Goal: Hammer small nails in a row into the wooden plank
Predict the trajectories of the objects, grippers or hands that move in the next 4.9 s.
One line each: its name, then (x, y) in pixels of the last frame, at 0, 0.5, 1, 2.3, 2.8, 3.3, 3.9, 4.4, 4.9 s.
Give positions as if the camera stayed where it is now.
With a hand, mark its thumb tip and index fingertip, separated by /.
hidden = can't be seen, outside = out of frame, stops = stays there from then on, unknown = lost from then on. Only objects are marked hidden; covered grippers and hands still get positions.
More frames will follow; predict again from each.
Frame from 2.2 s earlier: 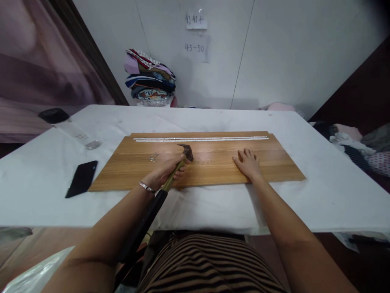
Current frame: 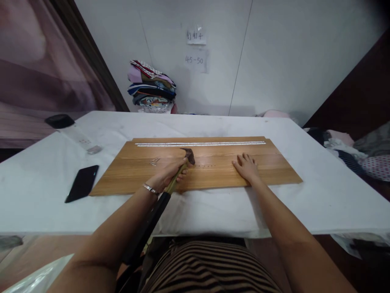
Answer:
claw hammer with yellow and black handle: (170, 188) (186, 172) (216, 178) (211, 181) (211, 183) (223, 182) (229, 181) stops
left hand: (188, 159)/(189, 166) (192, 148)/(195, 150) (198, 161)/(200, 165) (173, 164)/(176, 166) (174, 167)/(176, 170) (174, 172)/(175, 175) (187, 164)/(189, 165) (193, 165)/(194, 165) (194, 166)/(196, 167)
right hand: (234, 161)/(237, 157) (216, 161)/(213, 158) (203, 170)/(205, 168) (200, 183)/(206, 181) (200, 185)/(207, 183) (213, 182)/(219, 180) (220, 178)/(225, 177) stops

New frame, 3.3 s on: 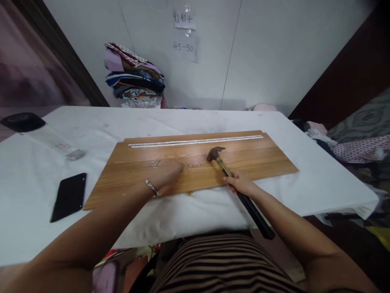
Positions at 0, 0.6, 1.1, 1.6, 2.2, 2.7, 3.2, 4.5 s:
claw hammer with yellow and black handle: (232, 178) (236, 177) (237, 176) (237, 176) (230, 180) (225, 182) stops
left hand: (178, 172)/(179, 176) (192, 163)/(193, 164) (197, 163)/(198, 164) (198, 164)/(199, 166) (177, 158)/(177, 158) stops
right hand: (221, 180)/(227, 177) (228, 175)/(231, 173) (229, 174)/(229, 172) (228, 174)/(229, 171) (218, 182)/(224, 180) (215, 182)/(218, 180) (214, 181)/(219, 180) (213, 182)/(214, 180)

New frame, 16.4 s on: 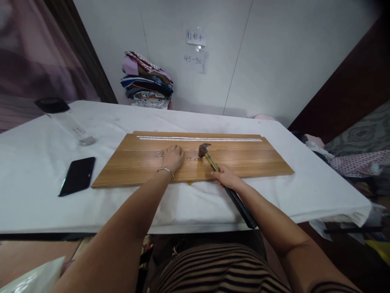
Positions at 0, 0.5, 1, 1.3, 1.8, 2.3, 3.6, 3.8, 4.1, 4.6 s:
claw hammer with yellow and black handle: (220, 173) (220, 175) (220, 174) (220, 174) (220, 172) (188, 171) (182, 179) stops
left hand: (182, 152)/(182, 152) (182, 152)/(182, 153) (182, 152)/(181, 153) (182, 152)/(181, 153) (183, 148)/(184, 150) (198, 139)/(199, 145) (198, 152)/(199, 158) stops
right hand: (209, 174)/(212, 172) (209, 174)/(213, 173) (210, 174)/(214, 173) (211, 174)/(214, 173) (211, 172)/(214, 171) (197, 169)/(194, 161) (242, 152)/(244, 152) stops

